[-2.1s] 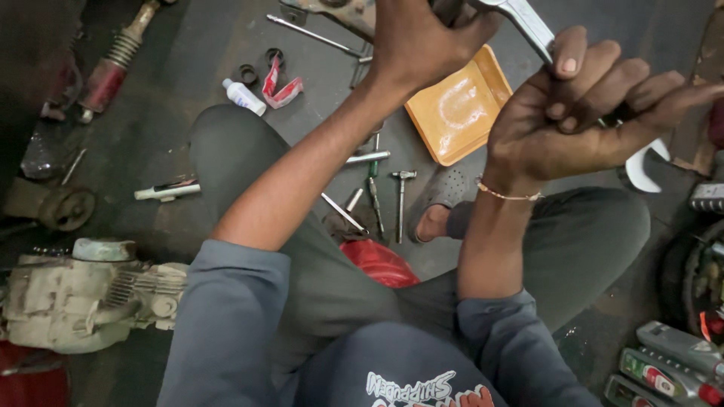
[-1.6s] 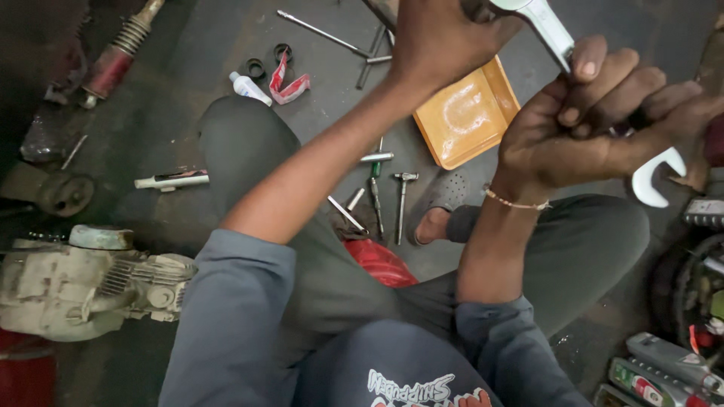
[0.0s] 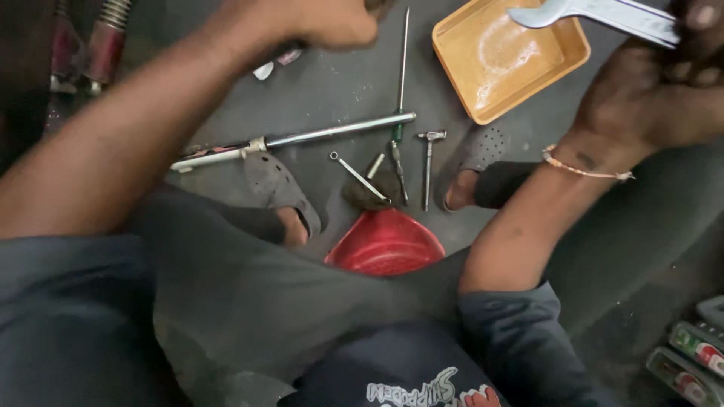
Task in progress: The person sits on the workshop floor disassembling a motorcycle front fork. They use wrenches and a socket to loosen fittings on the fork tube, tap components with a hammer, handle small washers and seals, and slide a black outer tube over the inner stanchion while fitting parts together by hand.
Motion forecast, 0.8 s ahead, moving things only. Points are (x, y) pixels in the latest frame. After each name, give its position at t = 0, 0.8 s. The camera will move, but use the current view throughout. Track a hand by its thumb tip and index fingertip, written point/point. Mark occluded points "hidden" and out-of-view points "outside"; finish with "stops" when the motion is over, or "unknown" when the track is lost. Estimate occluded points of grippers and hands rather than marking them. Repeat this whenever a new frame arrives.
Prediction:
large silver open-end wrench: (645, 23) (578, 19)
chrome fork leg with steering stem clamp: (368, 7) (266, 101)
left hand: (354, 36)/(360, 33) (376, 100)/(373, 83)
right hand: outside/(707, 57) (664, 14)/(635, 50)

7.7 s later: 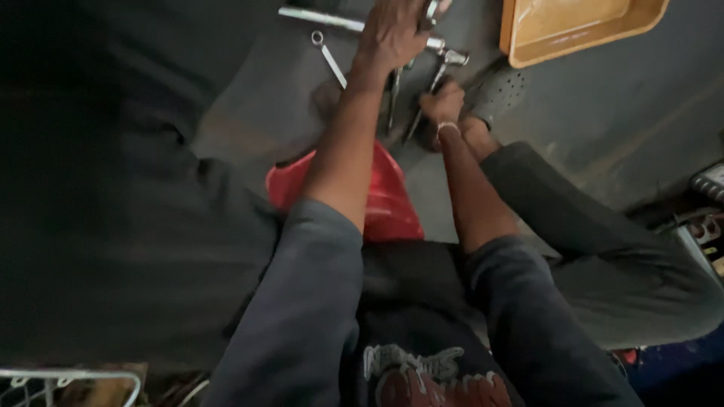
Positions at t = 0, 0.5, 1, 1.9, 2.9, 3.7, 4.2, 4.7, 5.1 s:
large silver open-end wrench: hidden outside (431, 1) (439, 4) (431, 19) (431, 3) (429, 39) (432, 2) (417, 58)
metal ratchet wrench with socket: (434, 88) (463, 104) (547, 7) (492, 19) (628, 22) (622, 28) (618, 32) (666, 7) outside
right hand: (422, 88)/(437, 78) (447, 103)/(447, 98) outside/(538, 19) (478, 21)/(487, 18) (602, 21)/(600, 55) outside (596, 33)/(599, 60) outside outside

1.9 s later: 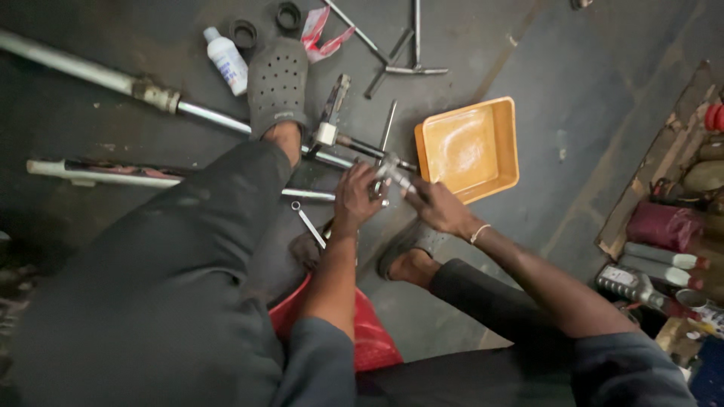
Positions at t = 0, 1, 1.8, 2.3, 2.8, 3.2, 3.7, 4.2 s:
large silver open-end wrench: (377, 183) (373, 191) (371, 183) (374, 204) (372, 182) (366, 216) (381, 194) (388, 188)
metal ratchet wrench with socket: (414, 192) (491, 193) (490, 197) (488, 199) (506, 186) (523, 174) (462, 210) (425, 233)
left hand: (388, 181)/(380, 174) (376, 197)/(372, 188) (383, 180)/(376, 175) (382, 197)/(377, 192) (387, 179)/(380, 172) (384, 217)/(380, 222) (398, 191)/(401, 183) (418, 189)/(412, 185)
right hand: (405, 193)/(410, 190) (478, 192)/(485, 209) (500, 146)/(499, 145) (478, 198)/(485, 212) (491, 137)/(489, 154) (513, 158)/(512, 179) (456, 201)/(461, 217) (418, 219)/(416, 224)

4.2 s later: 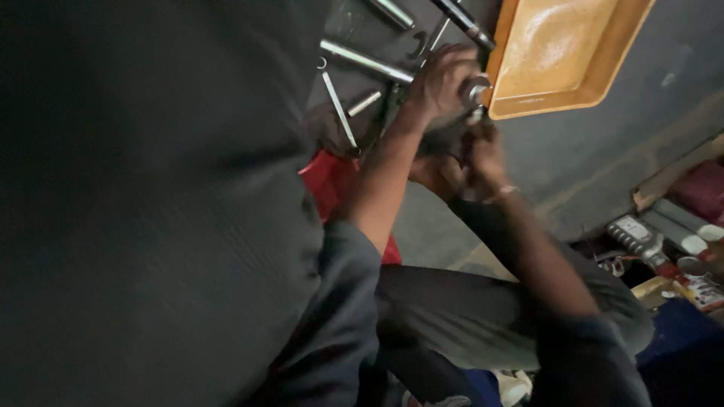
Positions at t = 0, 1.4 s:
large silver open-end wrench: (450, 71) (465, 97)
metal ratchet wrench with socket: (473, 141) (391, 125)
chrome fork leg with steering stem clamp: (391, 11) outside
left hand: (489, 83)/(482, 76) outside
right hand: (470, 122)/(464, 126) (467, 91)/(465, 85)

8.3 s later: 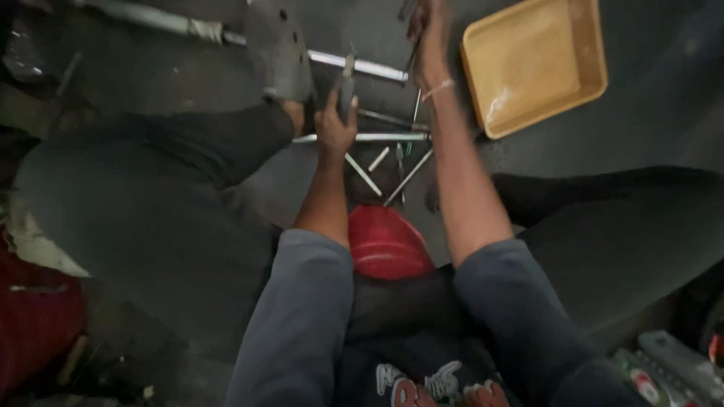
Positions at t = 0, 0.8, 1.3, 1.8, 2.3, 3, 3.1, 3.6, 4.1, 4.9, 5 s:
large silver open-end wrench: (416, 47) (429, 75) (429, 44) (418, 124) (404, 104) (434, 48) (436, 50) (431, 48) (423, 32) (411, 48) (408, 48)
chrome fork leg with steering stem clamp: (240, 40) (287, 50) (270, 29) (259, 24) (257, 42) (258, 31) (257, 30) (258, 31) (261, 30) (269, 29) (269, 30)
left hand: (359, 90)/(337, 70) (361, 80)/(354, 76) (373, 54)/(351, 33) (363, 38)/(340, 12) (357, 63)/(332, 35) (369, 54)/(336, 22) (370, 49)/(337, 18) (374, 42)/(345, 22) (368, 45)/(344, 22) (367, 40)/(339, 19) (366, 39)/(339, 19)
right hand: outside (451, 20)/(443, 29) (432, 40)/(432, 41) (420, 105)/(425, 118) (414, 75)/(414, 67) (444, 57)/(458, 64) (445, 63)/(459, 67) (435, 53)/(444, 56) (428, 32)/(440, 40) (415, 53)/(428, 66) (416, 54)/(429, 68)

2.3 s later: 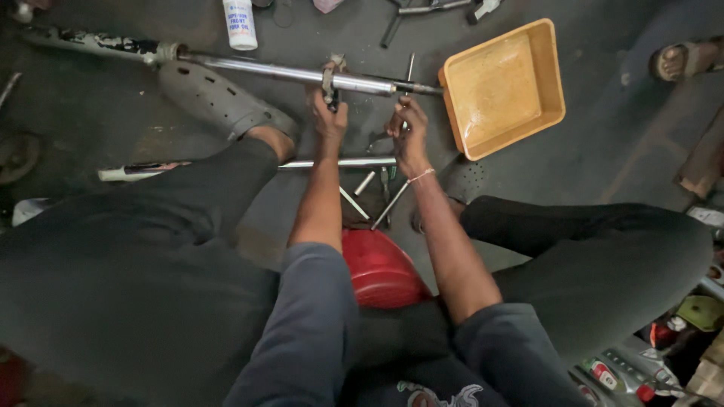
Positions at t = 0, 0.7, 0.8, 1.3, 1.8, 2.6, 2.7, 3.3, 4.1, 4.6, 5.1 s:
large silver open-end wrench: (391, 131) (435, 87) (436, 88) (428, 84) (421, 70) (409, 84) (406, 85) (400, 85) (407, 84) (394, 104) hidden
chrome fork leg with steering stem clamp: (232, 64) (232, 53) (232, 52) (232, 53) (236, 52) (246, 52) (245, 52) (243, 50) (219, 49) (338, 99) (338, 99)
left hand: (344, 91)/(318, 63) (355, 81)/(321, 50) (355, 77)/(322, 46) (360, 71)/(330, 50) (355, 73)/(331, 51) (354, 70)/(326, 48) (353, 68)/(326, 48) (343, 67)/(311, 54) (370, 82)/(338, 51) (418, 92)/(410, 75) unknown
right hand: (401, 104)/(400, 95) (446, 97)/(458, 103) (445, 101)/(458, 105) (432, 89)/(440, 93) (426, 70)/(437, 78) (415, 90)/(424, 101) (416, 92)/(425, 103) (397, 94)/(409, 101) (397, 81)/(397, 82) unknown

